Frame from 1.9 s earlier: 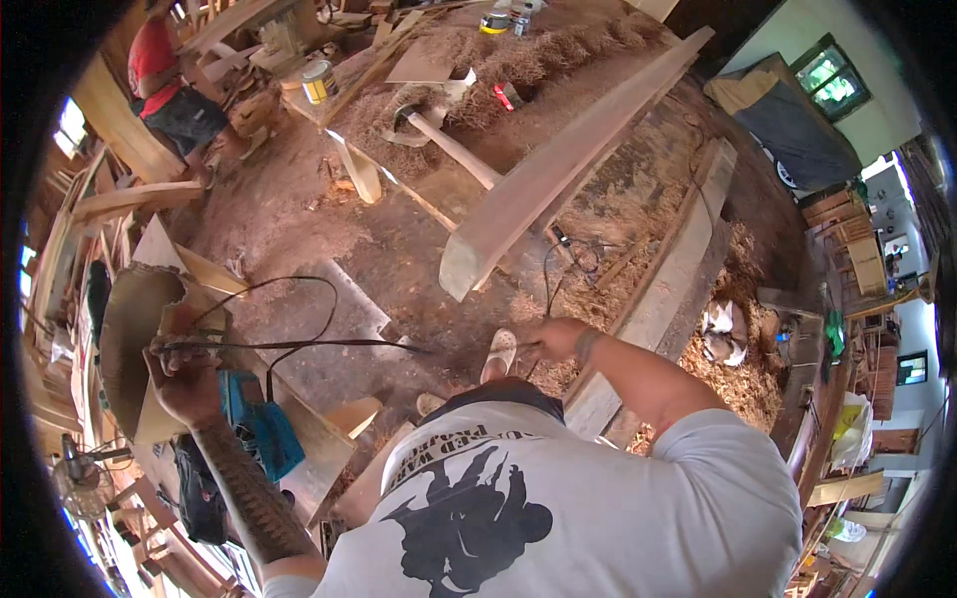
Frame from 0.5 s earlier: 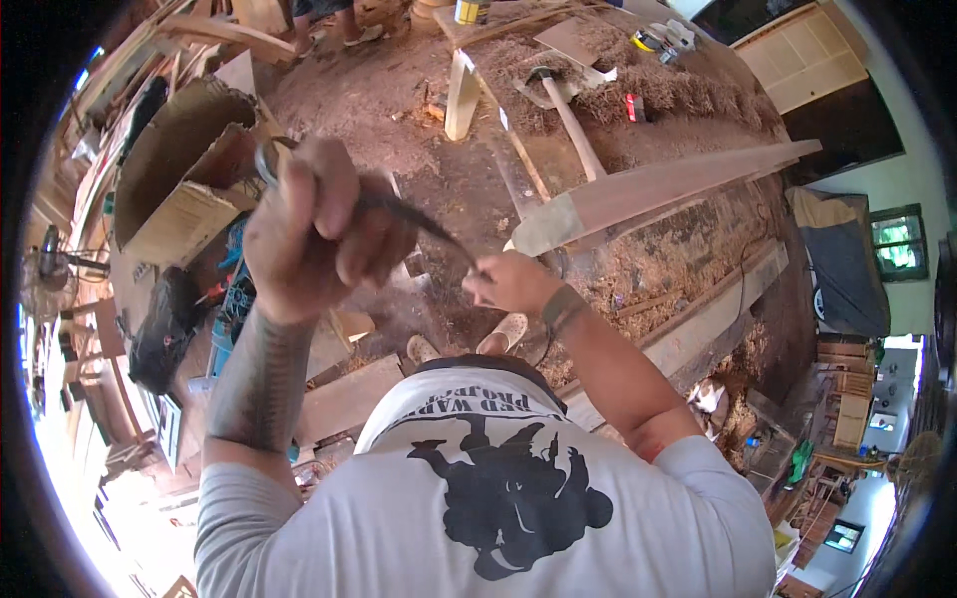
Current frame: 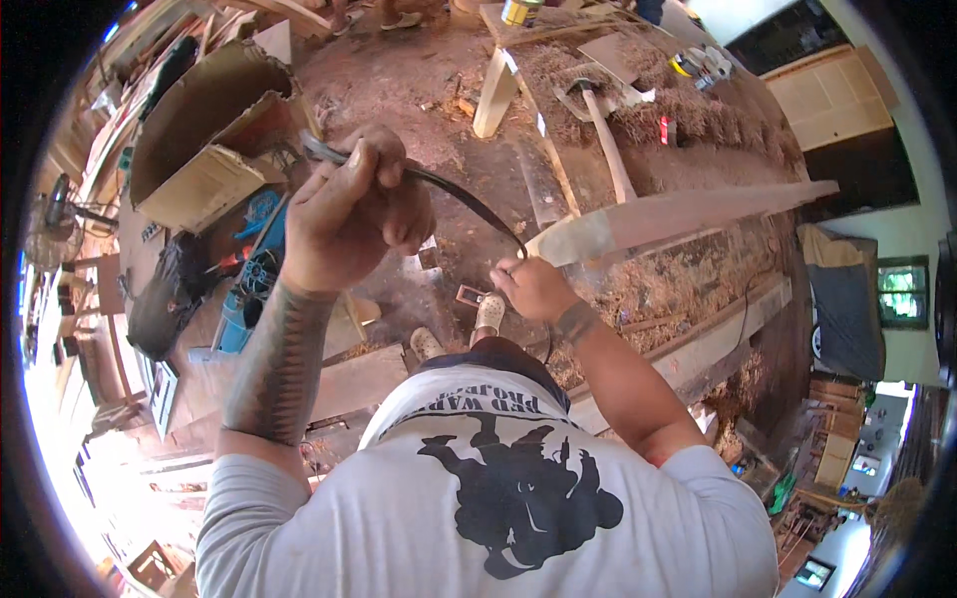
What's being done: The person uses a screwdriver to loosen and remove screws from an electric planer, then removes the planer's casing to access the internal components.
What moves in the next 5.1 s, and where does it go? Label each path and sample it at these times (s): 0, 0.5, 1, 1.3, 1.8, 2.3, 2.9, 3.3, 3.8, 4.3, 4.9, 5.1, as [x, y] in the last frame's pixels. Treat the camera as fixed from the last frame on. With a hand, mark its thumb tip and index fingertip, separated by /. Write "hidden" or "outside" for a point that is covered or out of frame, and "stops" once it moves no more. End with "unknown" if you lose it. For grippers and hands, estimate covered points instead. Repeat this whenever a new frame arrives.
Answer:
black power cord: [467, 199] [422, 178] [416, 190] [415, 161] [386, 133] [333, 252] [327, 308] stops
left hand: [350, 135]/[379, 180] [322, 138]/[354, 141] [335, 177]/[349, 181] [325, 161]/[340, 166] [414, 282]/[419, 287] [363, 310]/[355, 312] [319, 298]/[315, 312] [301, 324]/[320, 331] [247, 332]/[269, 341] [268, 352]/[280, 352] [278, 341]/[289, 343] [274, 328]/[286, 331]
right hand: [495, 275]/[503, 276] [462, 229]/[471, 236] [476, 204]/[483, 203] [475, 168]/[486, 185] [443, 148]/[456, 145] [332, 218]/[335, 211] [293, 253]/[283, 248] [292, 252]/[281, 244] [269, 282]/[254, 281] [271, 283]/[267, 279] [229, 275]/[222, 273] [231, 282]/[228, 284]

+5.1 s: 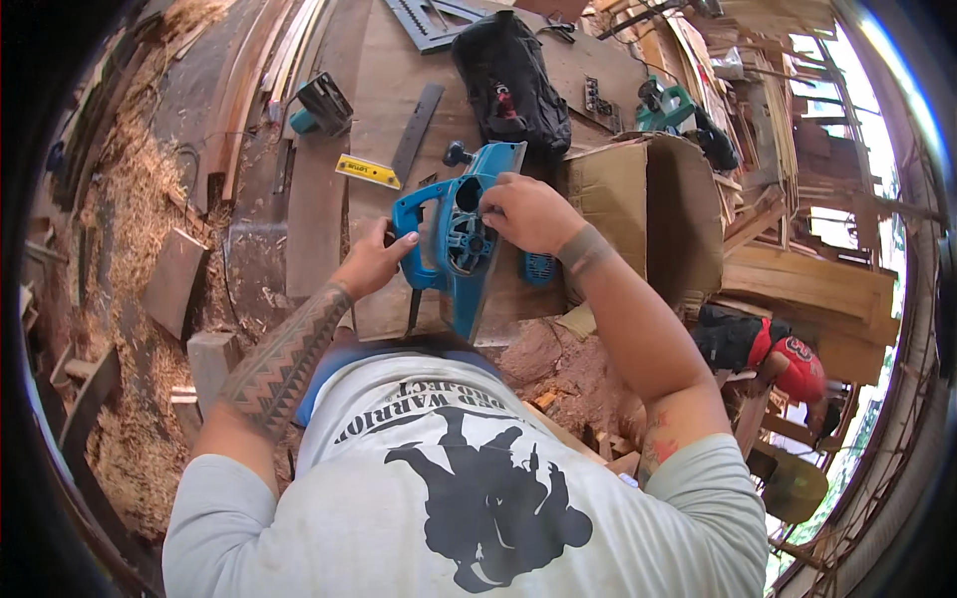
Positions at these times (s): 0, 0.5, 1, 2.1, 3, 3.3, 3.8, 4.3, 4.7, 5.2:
blue electric planer: [465, 235] [465, 237] [462, 239] [472, 232] [491, 244] [481, 239] [498, 256] stops
orange screwdriver handle: [509, 219] [509, 219] [509, 219] [509, 219] [509, 219] [509, 219] [505, 201] [564, 166] [494, 210] [353, 230]
metal screwdriver shaft: [511, 172] [511, 172] [511, 172] [511, 172] [511, 172] [511, 172] [519, 153] [605, 91] [578, 140] [542, 140]
left hand: [413, 235]/[401, 234] [415, 236]/[404, 234] [415, 235]/[403, 231] [413, 239]/[399, 235] [407, 256]/[392, 258] [402, 257]/[384, 260] [371, 262]/[367, 272] [520, 161]/[524, 165] [468, 200]/[478, 217] [353, 234]/[339, 234]
right hand: [490, 221]/[489, 212] [483, 218]/[485, 212] [487, 213]/[491, 208] [517, 202]/[521, 198] [472, 225]/[475, 220] [514, 118]/[514, 120] [502, 168]/[509, 170] [578, 80]/[520, 116] [569, 85]/[539, 130] [537, 90]/[517, 110]

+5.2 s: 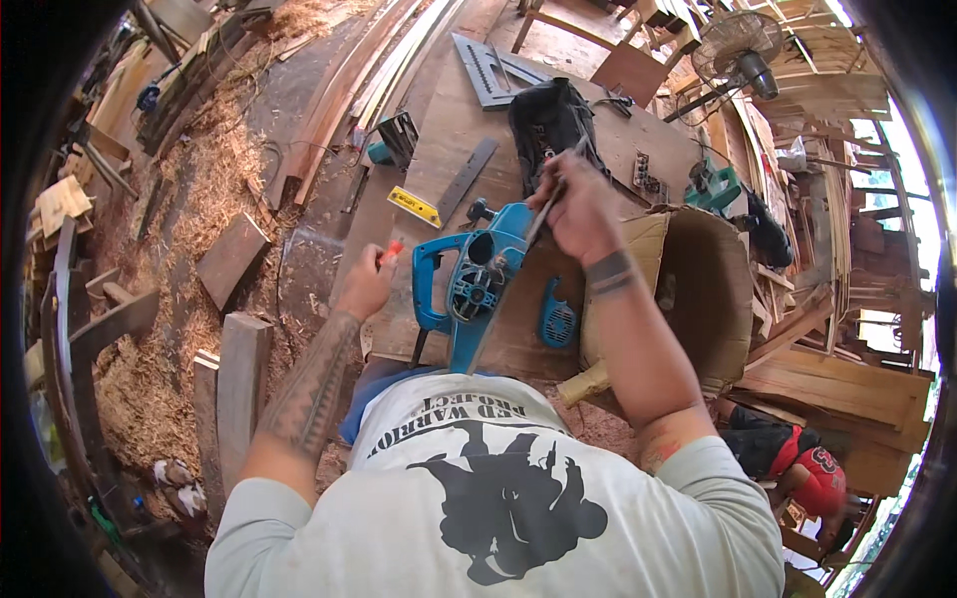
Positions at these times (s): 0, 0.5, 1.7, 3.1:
orange screwdriver handle: [392, 253] [446, 285] stops
metal screwdriver shaft: [553, 194] [519, 215] [516, 216] [494, 250]
left hand: [392, 257]/[381, 255] [406, 252]/[401, 251] [467, 271]/[461, 268] [466, 276]/[462, 275]
right hand: [568, 152]/[547, 169] [516, 188]/[513, 215] [513, 194]/[511, 221] [500, 235]/[519, 230]

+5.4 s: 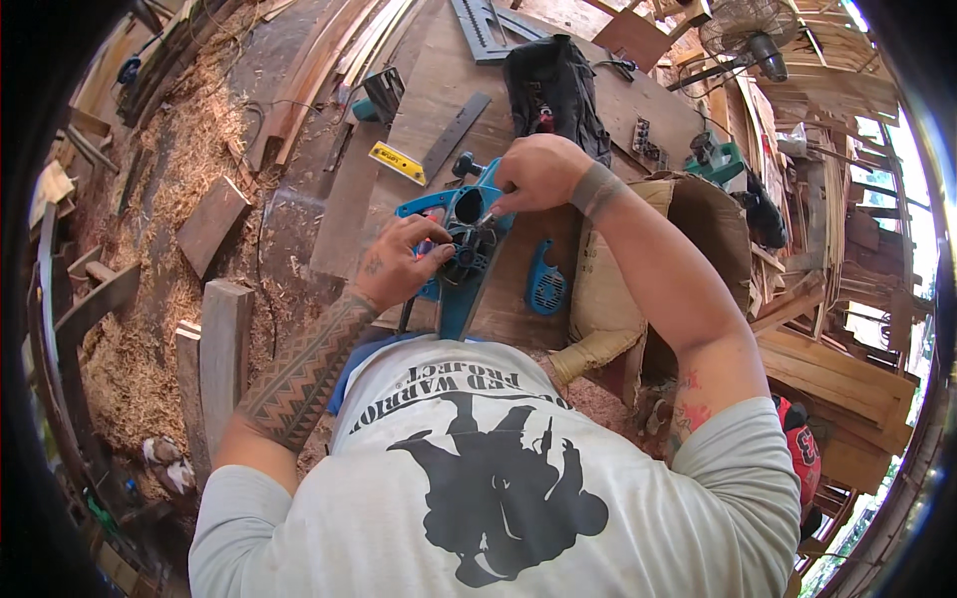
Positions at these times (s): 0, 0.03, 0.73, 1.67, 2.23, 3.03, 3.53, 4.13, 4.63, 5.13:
metal screwdriver shaft: [484, 218] [485, 218] [486, 212] [483, 218] [485, 214] [487, 215] [487, 214] [485, 209] [505, 187] [493, 201]
left hand: [448, 253]/[443, 243] [448, 253]/[443, 243] [448, 253]/[443, 243] [449, 253]/[446, 242] [448, 253]/[447, 242] [448, 247]/[469, 228] [449, 246]/[470, 227] [461, 239]/[459, 230] [478, 227]/[470, 226] [476, 226]/[469, 227]
right hand: [499, 211]/[517, 193] [500, 211]/[517, 192] [490, 215]/[498, 192] [484, 205]/[501, 189] [486, 205]/[503, 187] [484, 208]/[505, 191] [482, 208]/[503, 188] [484, 205]/[488, 166] [485, 118]/[496, 112] [477, 165]/[498, 158]

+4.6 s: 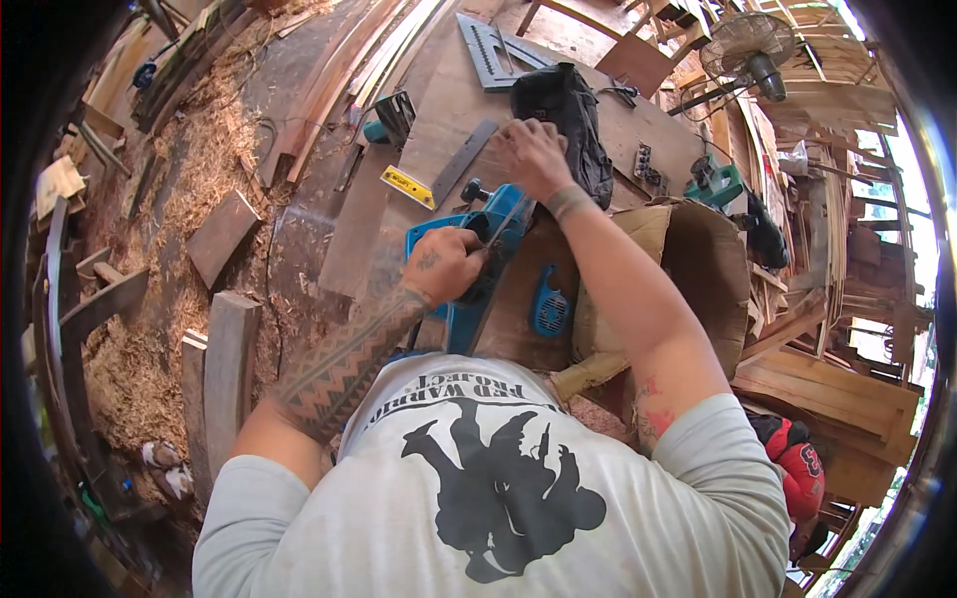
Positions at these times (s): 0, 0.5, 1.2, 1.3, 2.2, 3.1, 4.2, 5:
left hand: [485, 252]/[477, 250] [483, 251]/[476, 252] [470, 254]/[476, 249] [469, 255]/[476, 250] [486, 247]/[474, 241] [484, 241]/[475, 241] [483, 248]/[472, 236] [479, 247]/[468, 228]
right hand: [493, 146]/[504, 140] [485, 192]/[504, 185] [487, 190]/[516, 184] [489, 190]/[518, 185] [491, 154]/[503, 140] [490, 199]/[516, 185] [517, 215]/[540, 190] [510, 214]/[530, 190]

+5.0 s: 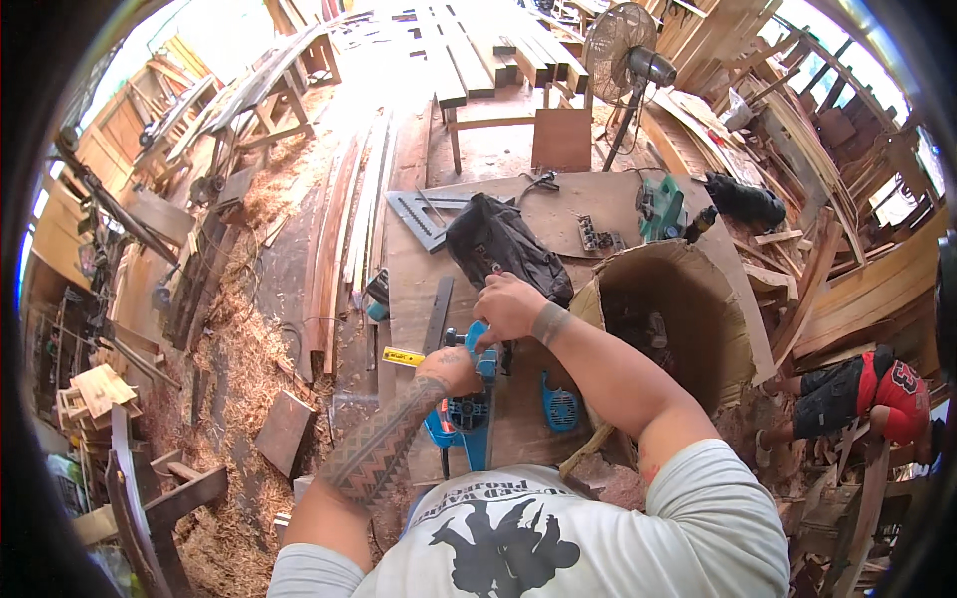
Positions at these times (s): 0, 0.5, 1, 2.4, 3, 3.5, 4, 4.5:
left hand: [473, 384]/[462, 372] [484, 380]/[470, 362] [463, 366]/[458, 368] [476, 380]/[467, 385] stops
right hand: [482, 350]/[491, 322] [485, 351]/[495, 324] [482, 351]/[497, 323] [427, 282]/[432, 260] [435, 281]/[449, 278] [443, 287]/[447, 277] [430, 293]/[443, 284] [445, 317]/[455, 310]

